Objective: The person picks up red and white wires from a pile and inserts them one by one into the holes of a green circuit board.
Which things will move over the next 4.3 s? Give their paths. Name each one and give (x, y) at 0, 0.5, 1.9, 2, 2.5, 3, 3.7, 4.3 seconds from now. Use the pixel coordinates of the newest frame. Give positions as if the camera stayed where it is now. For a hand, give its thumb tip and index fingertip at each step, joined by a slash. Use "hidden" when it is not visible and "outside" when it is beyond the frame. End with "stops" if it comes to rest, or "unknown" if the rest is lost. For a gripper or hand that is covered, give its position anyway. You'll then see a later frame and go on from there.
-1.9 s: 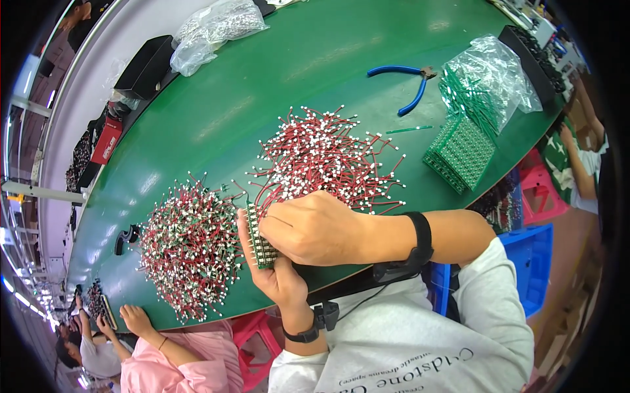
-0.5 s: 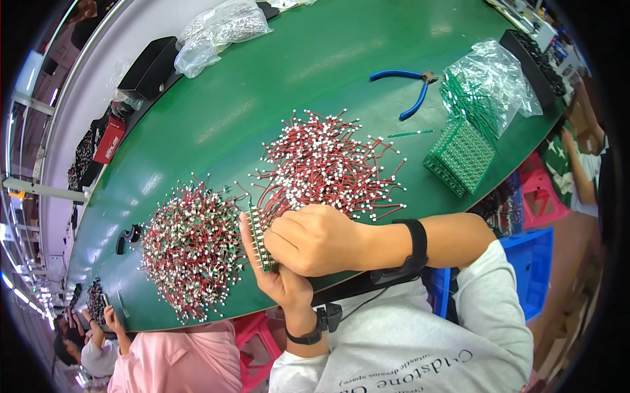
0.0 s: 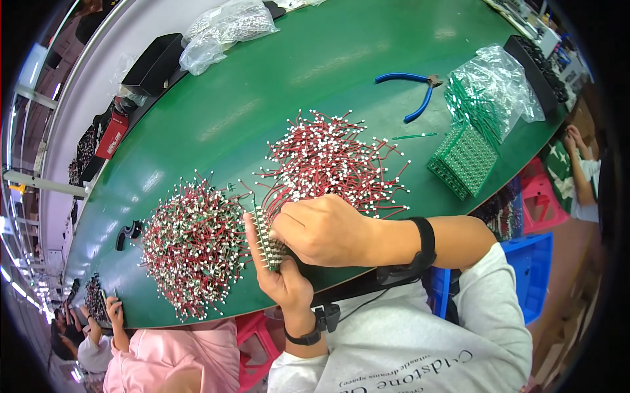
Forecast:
green circuit board: (268, 241) (269, 240) (255, 240) (257, 239) (265, 237) (265, 238) (261, 238) (243, 244)
left hand: (285, 257)/(247, 222) (286, 257)/(250, 220) (278, 250)/(238, 228) (279, 249)/(240, 227) (283, 245)/(249, 225) (285, 249)/(246, 225) (279, 255)/(232, 228) (262, 259)/(214, 237)
right hand: (281, 235)/(291, 231) (280, 231)/(289, 228) (280, 247)/(275, 242) (280, 245)/(276, 238) (274, 240)/(277, 232) (274, 239)/(279, 233) (275, 231)/(265, 221) (277, 221)/(271, 213)

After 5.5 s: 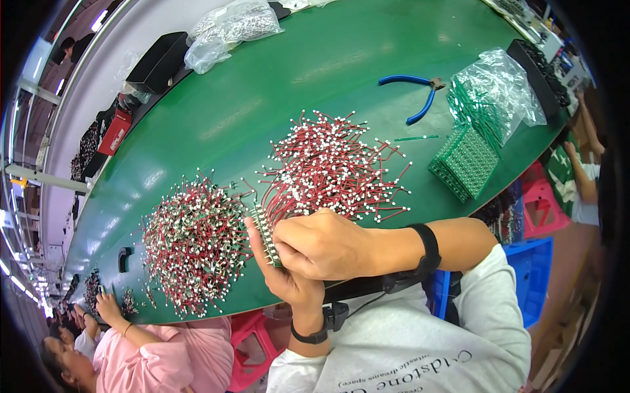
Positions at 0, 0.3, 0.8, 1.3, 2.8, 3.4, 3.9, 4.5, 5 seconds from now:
green circuit board: (266, 236) (265, 238) (232, 252) (229, 254) (261, 237) (240, 244) (228, 254) (246, 242) (253, 241)
red wire with white connectors: hidden hidden hidden hidden hidden hidden (268, 236) (265, 253) (266, 261)
left hand: (286, 248)/(247, 229) (282, 253)/(246, 229) (249, 266)/(198, 248) (247, 272)/(199, 251) (280, 248)/(248, 230) (259, 260)/(212, 241) (246, 268)/(197, 252) (267, 253)/(220, 242) (281, 250)/(232, 241)
right hand: (283, 250)/(284, 243) (284, 243)/(285, 238) (285, 235)/(282, 225) (284, 241)/(279, 236) (283, 252)/(287, 247) (283, 234)/(283, 227) (290, 232)/(286, 226) (282, 252)/(275, 245) (278, 263)/(277, 255)

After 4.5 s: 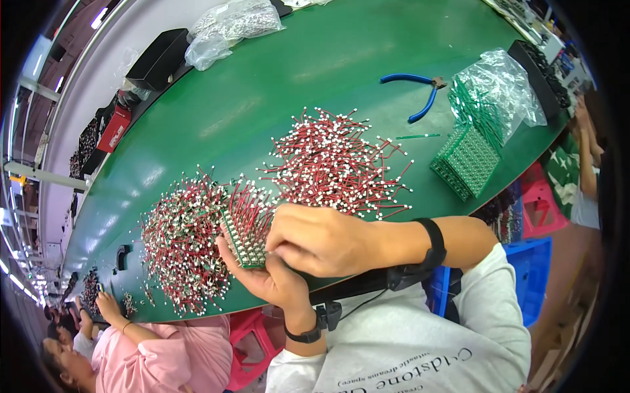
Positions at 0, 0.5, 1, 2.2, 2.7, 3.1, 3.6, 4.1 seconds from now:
green circuit board: (246, 239) (254, 237) (255, 237) (234, 249) (251, 237) (256, 236) (259, 235) (262, 234)
red wire with white connectors: hidden hidden hidden (274, 228) (270, 236) (270, 246) stops
left hand: (267, 251)/(220, 239) (282, 247)/(233, 237) (285, 248)/(243, 236) (249, 268)/(200, 244) (272, 252)/(221, 231) (279, 242)/(231, 231) (290, 241)/(237, 228) (288, 244)/(252, 227)
right hand: (283, 249)/(276, 241) (279, 260)/(278, 252) (285, 262)/(286, 256) (284, 221)/(281, 215) (282, 234)/(275, 225) (282, 248)/(281, 240) (282, 252)/(280, 239) (284, 252)/(286, 245)

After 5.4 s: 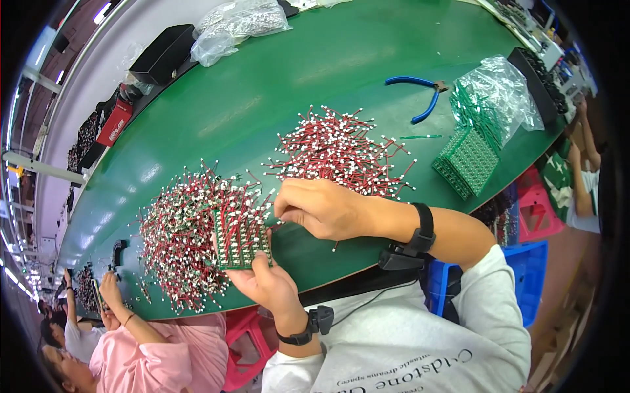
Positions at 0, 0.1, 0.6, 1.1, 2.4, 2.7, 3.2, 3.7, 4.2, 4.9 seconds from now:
green circuit board: (242, 240) (247, 236) (252, 227) (266, 223) (235, 244) (247, 250) (266, 255) (272, 257) (277, 264) (295, 267)
red wire with white connectors: (278, 220) (273, 210) (280, 243) hidden hidden hidden hidden hidden hidden hidden
red wire with white connectors: hidden hidden hidden hidden hidden hidden (298, 187) (310, 256) (320, 246) (328, 241)
left hand: (260, 250)/(227, 233) (265, 248)/(232, 229) (272, 235)/(229, 222) (295, 232)/(249, 217) (247, 262)/(212, 235) (259, 272)/(227, 225) (227, 277)/(238, 224) (223, 269)/(254, 220) (224, 274)/(266, 224) (257, 283)/(282, 214)
right hand: (287, 219)/(283, 213) (286, 211)/(279, 201) (294, 246)/(288, 238) (292, 248)/(297, 242) (336, 248)/(331, 242) (317, 248)/(314, 241) (307, 189)/(300, 183) (314, 265)/(316, 254) (330, 261)/(324, 253) (338, 256)/(338, 250)

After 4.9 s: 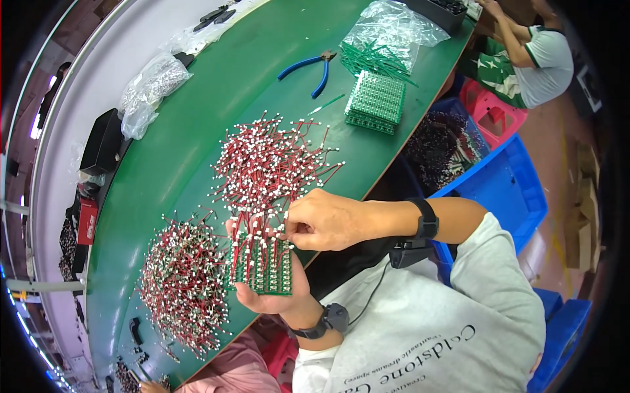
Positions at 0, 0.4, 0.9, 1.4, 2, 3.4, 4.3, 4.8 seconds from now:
green circuit board: (261, 263) (265, 263) (273, 265) (266, 262) (257, 265) (263, 255) (212, 311) (214, 319)
left hand: (232, 288)/(232, 225) (243, 283)/(241, 222) (254, 286)/(243, 229) (242, 283)/(243, 224) (227, 284)/(233, 225) (245, 272)/(245, 217) (199, 331)/(183, 284) (200, 341)/(184, 298)
right hand: (297, 240)/(295, 234) (302, 243)/(301, 237) (305, 248)/(289, 244) (303, 245)/(306, 238) (294, 242)/(296, 237) (306, 235)/(303, 231) (270, 230)/(263, 223) (250, 212)/(243, 212)

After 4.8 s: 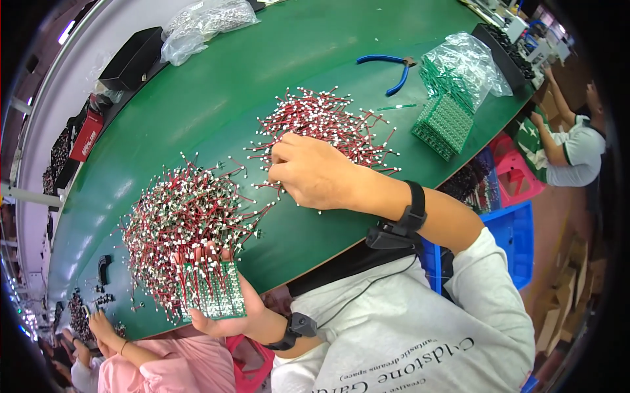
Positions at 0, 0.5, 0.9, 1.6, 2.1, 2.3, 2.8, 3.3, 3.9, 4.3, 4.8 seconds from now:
green circuit board: (212, 290) (215, 285) (220, 277) (250, 237) (259, 239) (262, 240) (270, 235) (267, 238) (231, 259) (238, 262) (235, 263)
red wire with white connectors: hidden hidden (263, 176) (284, 188) (286, 210) (288, 212) hidden hidden hidden hidden hidden
left hand: (190, 311)/(182, 257) (193, 307)/(186, 252) (198, 295)/(191, 241) (223, 253)/(228, 200) (233, 259)/(230, 195) (235, 259)/(238, 198) (248, 257)/(244, 188) (249, 260)/(238, 191) (214, 276)/(201, 217) (215, 279)/(212, 221) (210, 279)/(212, 227)
right hand: (286, 183)/(279, 181) (273, 188)/(273, 181) (269, 177)/(270, 171) (303, 200)/(301, 192) (297, 215)/(294, 211) (297, 217)/(298, 211) (300, 222)/(299, 211) (298, 217)/(286, 205) (320, 202)/(313, 194) (314, 205)/(313, 201) (295, 180)/(293, 176)

